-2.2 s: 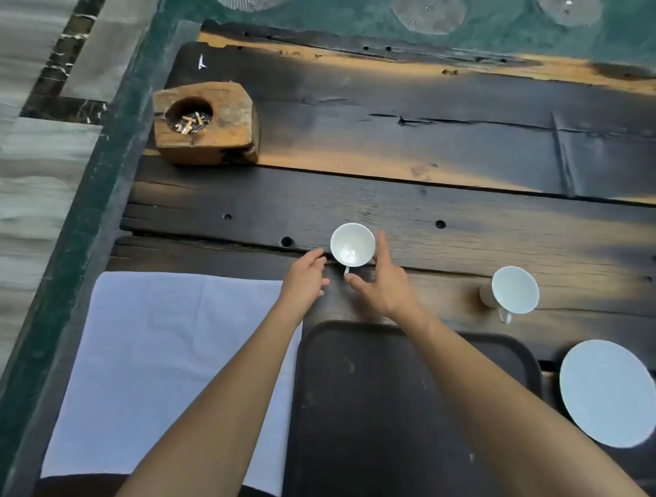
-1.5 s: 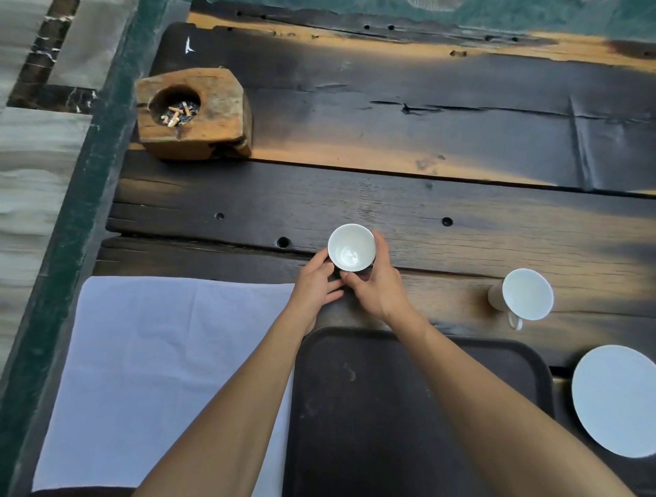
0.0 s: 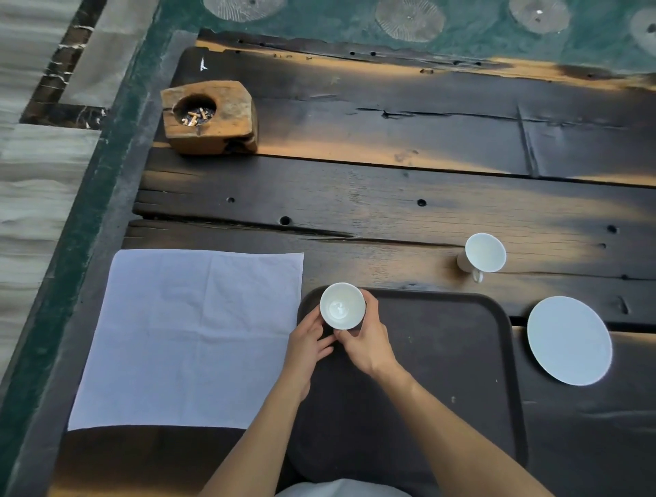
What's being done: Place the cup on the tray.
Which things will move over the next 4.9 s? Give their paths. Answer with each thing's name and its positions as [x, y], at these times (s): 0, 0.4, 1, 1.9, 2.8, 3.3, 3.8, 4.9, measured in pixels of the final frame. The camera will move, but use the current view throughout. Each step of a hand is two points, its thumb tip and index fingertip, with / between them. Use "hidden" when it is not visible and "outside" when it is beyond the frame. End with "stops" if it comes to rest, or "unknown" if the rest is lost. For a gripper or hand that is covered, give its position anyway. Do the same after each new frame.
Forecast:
white cup: [342, 306] [341, 317] [341, 323] stops
left hand: [325, 317]/[324, 302] [324, 329]/[325, 313] [325, 335]/[324, 318] [355, 390]/[357, 383] [455, 311]/[464, 315] [465, 271]/[468, 273] [471, 249]/[462, 241] [474, 263]/[470, 254]
right hand: [340, 331]/[356, 292] [340, 342]/[354, 303] [338, 346]/[354, 308] [391, 378]/[413, 336] [503, 323]/[515, 288] [496, 289]/[514, 254] [479, 276]/[510, 243] [480, 287]/[494, 256]

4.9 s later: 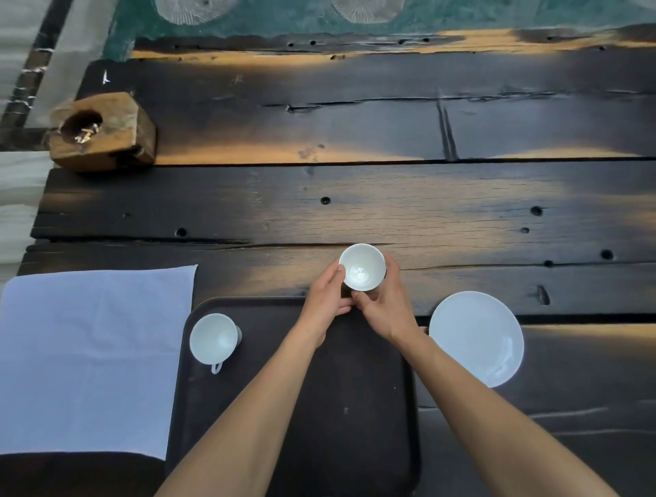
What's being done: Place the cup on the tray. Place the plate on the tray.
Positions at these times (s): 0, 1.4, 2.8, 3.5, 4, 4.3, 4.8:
white cup: [362, 267] [359, 337] stops
left hand: [343, 266]/[348, 256] [339, 354]/[345, 330] [351, 361]/[350, 340] [384, 451]/[382, 460] [431, 420]/[443, 420] [448, 376]/[444, 360] [452, 363]/[467, 362]
right hand: [357, 291]/[375, 256] [358, 367]/[371, 321] [348, 368]/[384, 314] [404, 436]/[451, 392] [500, 424]/[534, 381] [531, 387]/[556, 346] [526, 354]/[545, 321]

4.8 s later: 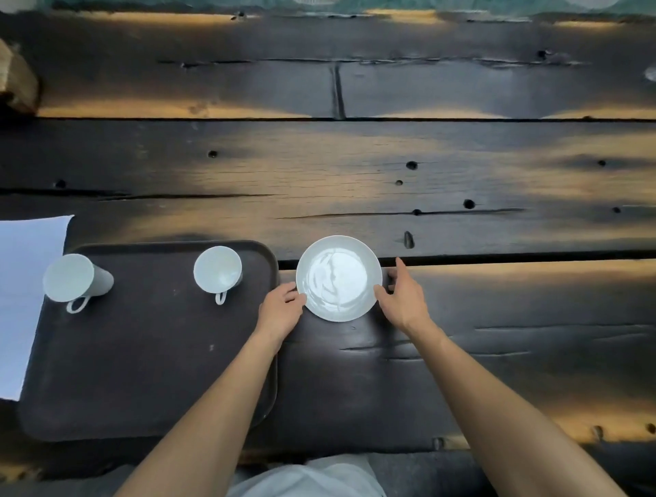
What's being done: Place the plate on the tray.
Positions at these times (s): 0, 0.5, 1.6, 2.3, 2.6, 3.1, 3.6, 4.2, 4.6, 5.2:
white plate: [338, 278] [339, 279] [306, 336] [235, 363] [224, 362] [218, 364] [222, 361] [222, 359] [223, 359] [229, 357]
left hand: [304, 294]/[311, 290] [309, 295]/[306, 281] [267, 369]/[257, 351] [185, 394]/[178, 378] [167, 393]/[168, 376] [167, 394]/[167, 375] [165, 392]/[167, 375] [167, 388]/[169, 374] [165, 389]/[175, 366] [151, 390]/[157, 370]
right hand: [377, 287]/[401, 259] [374, 277]/[373, 267] [341, 318]/[350, 319] [278, 359]/[277, 353] [260, 359]/[262, 350] [254, 362]/[250, 375] [247, 359]/[255, 360] [226, 375]/[248, 362] [225, 385]/[244, 373] [190, 370]/[206, 347]

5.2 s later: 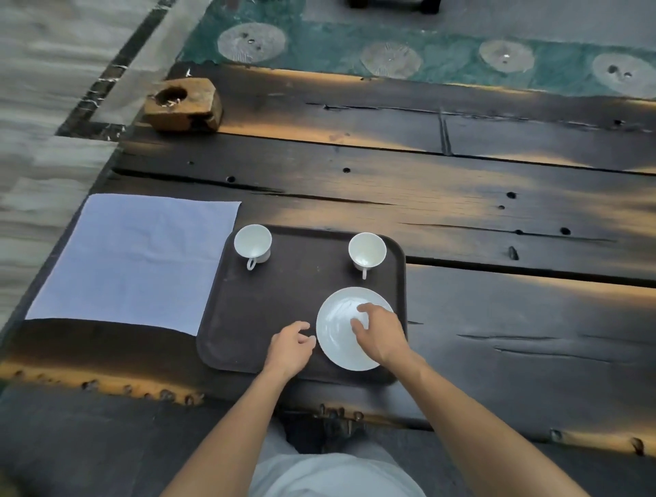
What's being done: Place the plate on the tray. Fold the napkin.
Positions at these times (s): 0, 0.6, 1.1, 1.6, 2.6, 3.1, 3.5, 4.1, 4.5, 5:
white cloth napkin: [141, 261] [141, 261] [141, 261] [141, 261] [141, 261] [141, 261] [143, 251] [130, 245] [117, 232] [101, 207]
left hand: [311, 337]/[309, 326] [198, 317]/[203, 308] [88, 292]/[98, 285] [87, 272]/[93, 262] [122, 259]/[124, 231] [86, 240]/[83, 219] [65, 235]/[66, 223] [53, 235]/[59, 228] [36, 225]/[39, 215] [15, 193]/[21, 186]
right hand: [355, 319]/[360, 307] [236, 304]/[249, 289] [167, 290]/[186, 278] [159, 277]/[179, 253] [153, 268]/[181, 244] [179, 257]/[206, 234] [180, 245]/[201, 231] [175, 233]/[193, 224] [166, 226]/[174, 214] [170, 200]/[180, 198]

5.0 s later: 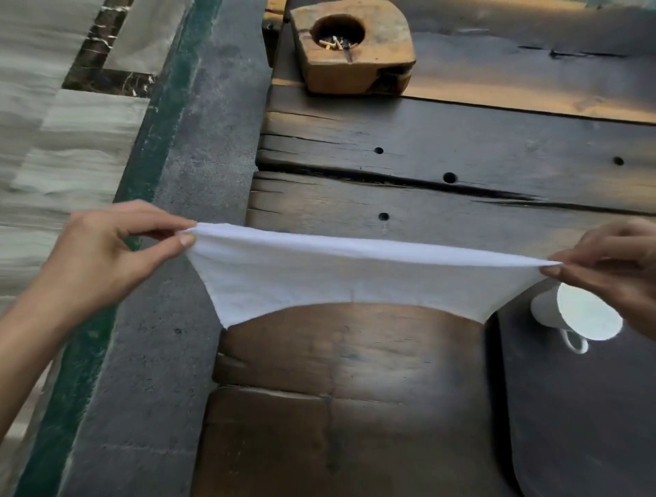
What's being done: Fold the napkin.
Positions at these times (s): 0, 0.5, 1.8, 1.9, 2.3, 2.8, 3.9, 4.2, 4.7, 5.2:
white cloth napkin: [359, 264] [363, 267] [345, 313] [345, 313] [345, 314] [346, 315] [348, 315] [346, 311] [341, 312] [347, 317]
left hand: [189, 240]/[195, 224] [195, 271]/[196, 263] [235, 255]/[232, 255] [234, 254]/[231, 257] [234, 249]/[227, 261] [298, 287]/[281, 247] [314, 372]/[289, 366] [269, 343]/[249, 344] [240, 278]/[219, 269] [282, 233]/[277, 217]
right hand: [555, 267]/[561, 259] [548, 310]/[547, 302] [414, 313]/[444, 271] [418, 314]/[448, 273] [410, 315]/[445, 276] [397, 309]/[423, 272] [390, 271]/[396, 255] [410, 275]/[422, 274] [429, 310]/[435, 308] [414, 372]/[423, 378]

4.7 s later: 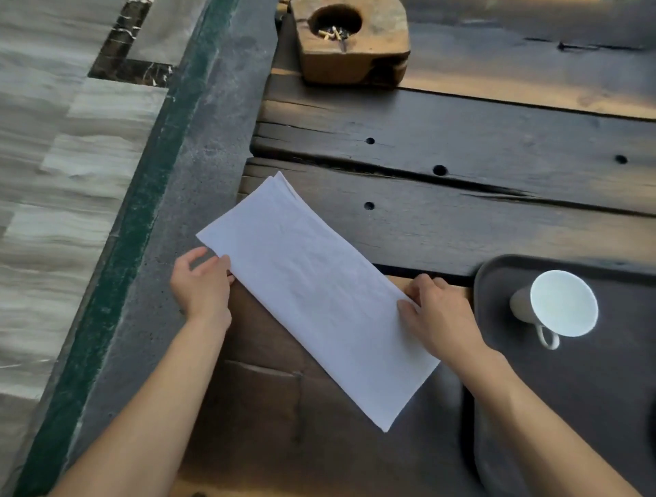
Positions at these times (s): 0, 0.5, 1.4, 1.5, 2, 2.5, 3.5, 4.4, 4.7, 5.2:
white cloth napkin: [320, 295] [324, 300] [329, 297] [328, 296] [330, 293] [337, 282] [353, 202] [343, 285] stops
left hand: [224, 257]/[206, 248] [267, 217]/[264, 201] [289, 281]/[286, 274] [291, 286]/[286, 277] [288, 288]/[283, 245] [284, 273]/[288, 258] [286, 212]/[294, 192] [313, 319]/[316, 302] [333, 360]/[339, 364] [301, 327]/[304, 331]
right hand: [404, 298]/[412, 296] [383, 356]/[392, 362] [371, 303]/[384, 287] [369, 296]/[378, 285] [376, 292]/[386, 268] [387, 295]/[389, 273] [427, 220]/[426, 210] [362, 327]/[366, 312] [377, 268]/[385, 243] [397, 237]/[397, 230]

